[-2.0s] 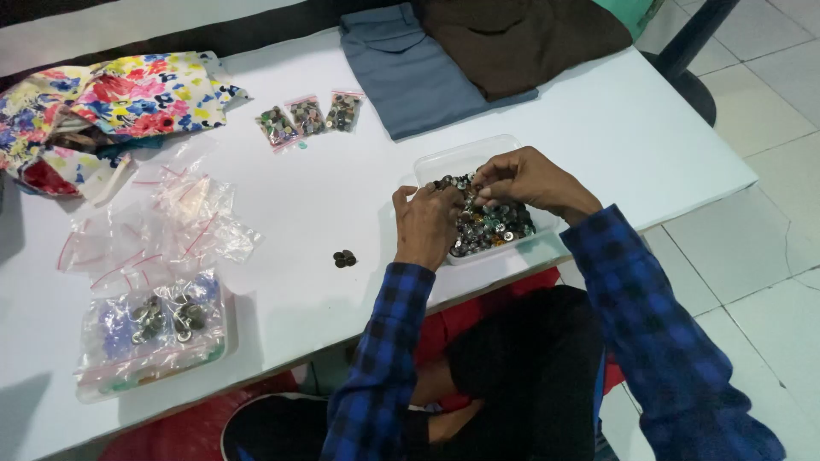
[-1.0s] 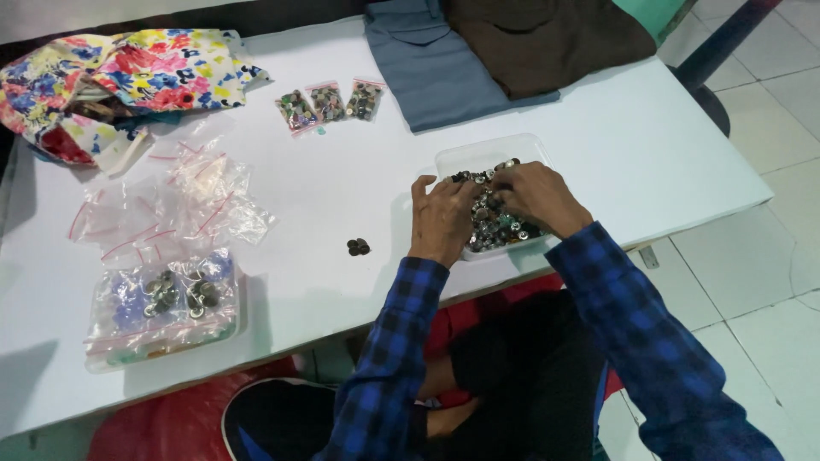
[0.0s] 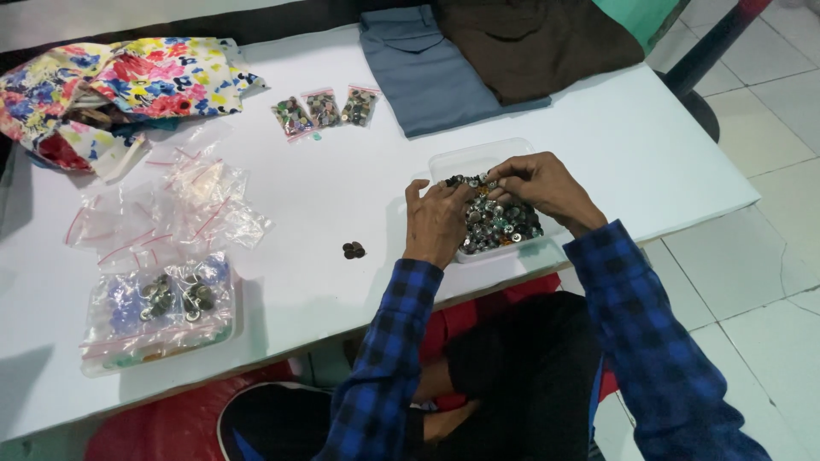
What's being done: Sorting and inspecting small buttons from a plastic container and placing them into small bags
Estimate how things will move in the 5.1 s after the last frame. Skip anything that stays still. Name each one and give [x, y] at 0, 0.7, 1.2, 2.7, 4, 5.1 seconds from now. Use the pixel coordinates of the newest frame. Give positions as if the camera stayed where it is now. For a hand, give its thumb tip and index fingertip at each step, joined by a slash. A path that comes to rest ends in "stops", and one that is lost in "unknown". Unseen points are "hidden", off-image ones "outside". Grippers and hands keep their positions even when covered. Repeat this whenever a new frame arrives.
left hand: [463, 206]/[470, 201] [464, 204]/[473, 201] [467, 196]/[475, 194] [345, 267]/[341, 259] [469, 213]/[476, 201] [469, 216]/[479, 211]
right hand: [502, 184]/[487, 180] [489, 187]/[482, 187] [484, 192]/[475, 184] [364, 263]/[364, 249] [488, 216]/[485, 209] [506, 194]/[500, 181]

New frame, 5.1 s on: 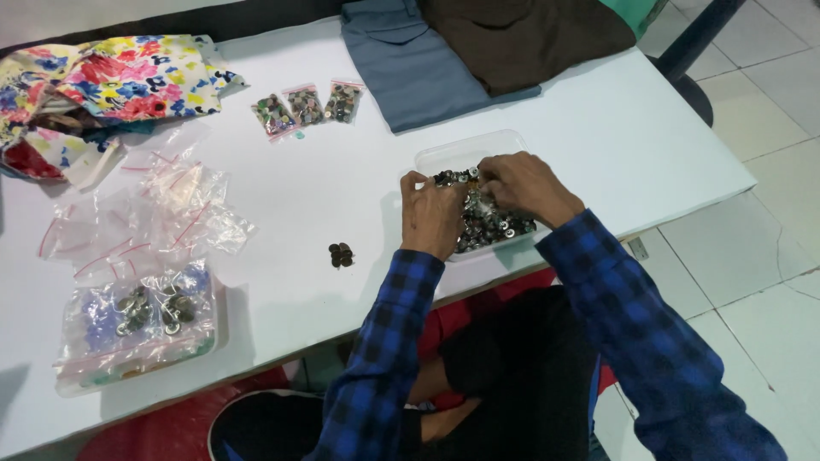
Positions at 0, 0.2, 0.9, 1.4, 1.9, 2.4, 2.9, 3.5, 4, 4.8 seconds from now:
bunch of dark brown buttons: [341, 255] [341, 255] [341, 255] [341, 255] [341, 255] [341, 255] [340, 262] [337, 265] [331, 270] [331, 270]
left hand: [450, 213]/[461, 208] [451, 207]/[461, 204] [459, 202]/[466, 199] [421, 201]/[427, 198] [329, 277]/[326, 274] [332, 284]/[322, 270] [339, 282]/[323, 253] [336, 281]/[324, 254] [274, 284]/[260, 257] [251, 291]/[222, 266]
right hand: [488, 190]/[482, 177] [486, 230]/[478, 227] [483, 182]/[479, 184] [444, 197]/[429, 187] [345, 266]/[338, 267] [343, 283]/[346, 262] [347, 280]/[340, 244] [345, 281]/[336, 248] [328, 261]/[324, 243] [258, 232]/[247, 233]

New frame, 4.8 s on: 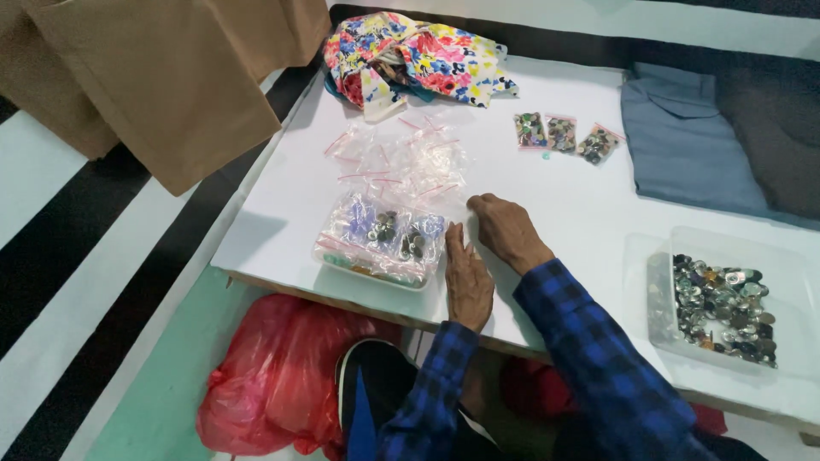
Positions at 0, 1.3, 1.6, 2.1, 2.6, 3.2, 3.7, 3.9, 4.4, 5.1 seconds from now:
small clear zip bag: [459, 205] [588, 271] [582, 283] [574, 281] [604, 286] [540, 268] [522, 264] [527, 262] [530, 263] [521, 262]
left hand: [472, 258]/[461, 226] [582, 283]/[591, 272] [570, 281]/[577, 273] [552, 278]/[559, 274] [589, 310]/[617, 276] [531, 273]/[532, 273] [514, 270]/[509, 260] [520, 268]/[515, 257] [523, 265]/[521, 253] [510, 262]/[509, 252]
right hand: [485, 214]/[474, 211] [591, 276]/[596, 262] [596, 284]/[603, 268] [598, 302]/[574, 292] [622, 300]/[610, 296] [594, 275]/[589, 257] [560, 283]/[552, 280] [564, 279]/[557, 274] [569, 259]/[568, 249] [565, 254]/[558, 246]

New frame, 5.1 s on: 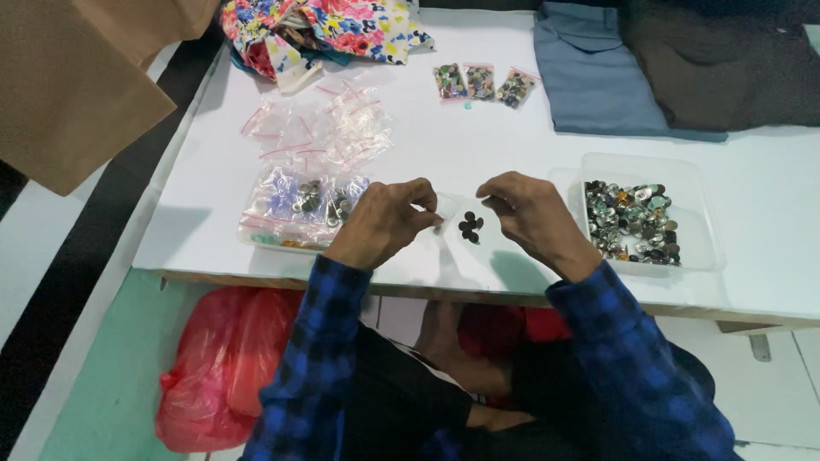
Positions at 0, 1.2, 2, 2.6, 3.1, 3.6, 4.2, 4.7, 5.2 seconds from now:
bunch of dark brown buttons: [470, 227] [470, 227] [470, 227] [470, 227] [470, 227] [464, 226] [458, 236] [464, 224] [429, 226]
right hand: [486, 202]/[478, 195] [493, 226]/[486, 211] [490, 222]/[484, 212] [477, 207]/[469, 188] [467, 200]/[452, 183] [475, 240]/[463, 232] [460, 241]/[456, 233] [464, 203]/[457, 193] [473, 231]/[457, 215]

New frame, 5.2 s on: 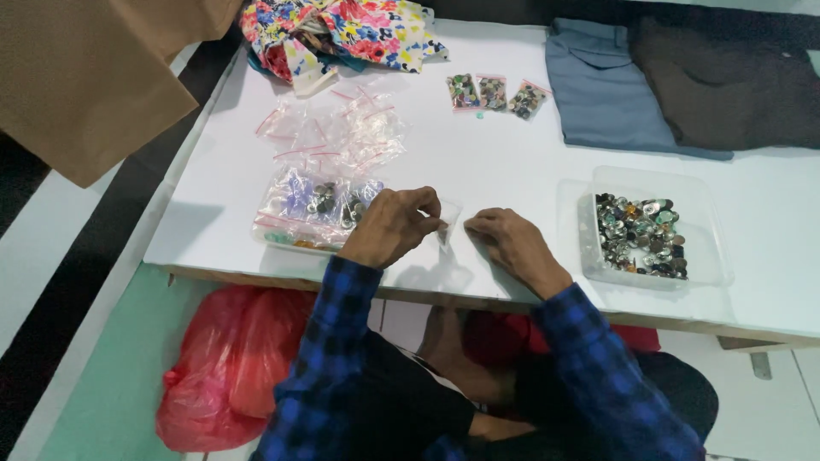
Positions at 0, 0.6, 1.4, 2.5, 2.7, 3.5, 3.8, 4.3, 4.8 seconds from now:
small clear zip bag: [446, 223] [460, 222] [470, 228] [472, 204] [469, 208] [459, 205] [463, 207] [469, 208] [468, 213]
bunch of dark brown buttons: [443, 233] [458, 236] [467, 240] [478, 203] [473, 209] [462, 206] [466, 207] [471, 209] [474, 213]
left hand: [435, 225]/[433, 219] [452, 228]/[448, 222] [470, 209]/[453, 203] [442, 199]/[435, 187] [446, 207]/[438, 187] [442, 208]/[449, 191] [437, 205]/[431, 204] [443, 197]/[429, 182] [463, 218]/[438, 196]
right hand: [484, 240]/[469, 223] [467, 211]/[457, 196] [471, 221]/[473, 179] [487, 207]/[506, 181] [497, 204]/[513, 182] [474, 204]/[480, 197] [481, 209]/[483, 203] [487, 204]/[503, 181] [485, 210]/[500, 182]

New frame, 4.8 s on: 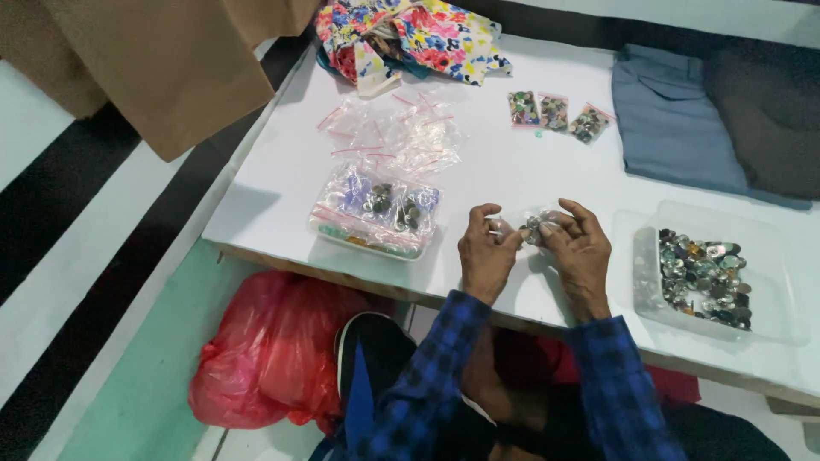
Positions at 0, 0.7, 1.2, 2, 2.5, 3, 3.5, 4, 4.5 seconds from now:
small clear zip bag: [527, 229] [378, 213] [373, 219] [380, 211] stops
bunch of dark brown buttons: [533, 230] [379, 209] [376, 214] [381, 208] stops
left hand: [522, 234]/[499, 208] [362, 220]/[335, 209] [385, 228]/[367, 212] [392, 232]/[370, 208] [396, 235]/[363, 204] [596, 272]/[591, 252] [679, 284]/[700, 276] [672, 294]/[695, 272] [669, 294]/[673, 288]
right hand: [546, 229]/[564, 202] [387, 193]/[381, 158] [386, 220]/[370, 191] [383, 219]/[372, 185] [380, 225]/[379, 179] [628, 188]/[622, 177] [706, 289]/[716, 280] [713, 292]/[704, 276] [726, 299]/[720, 293]

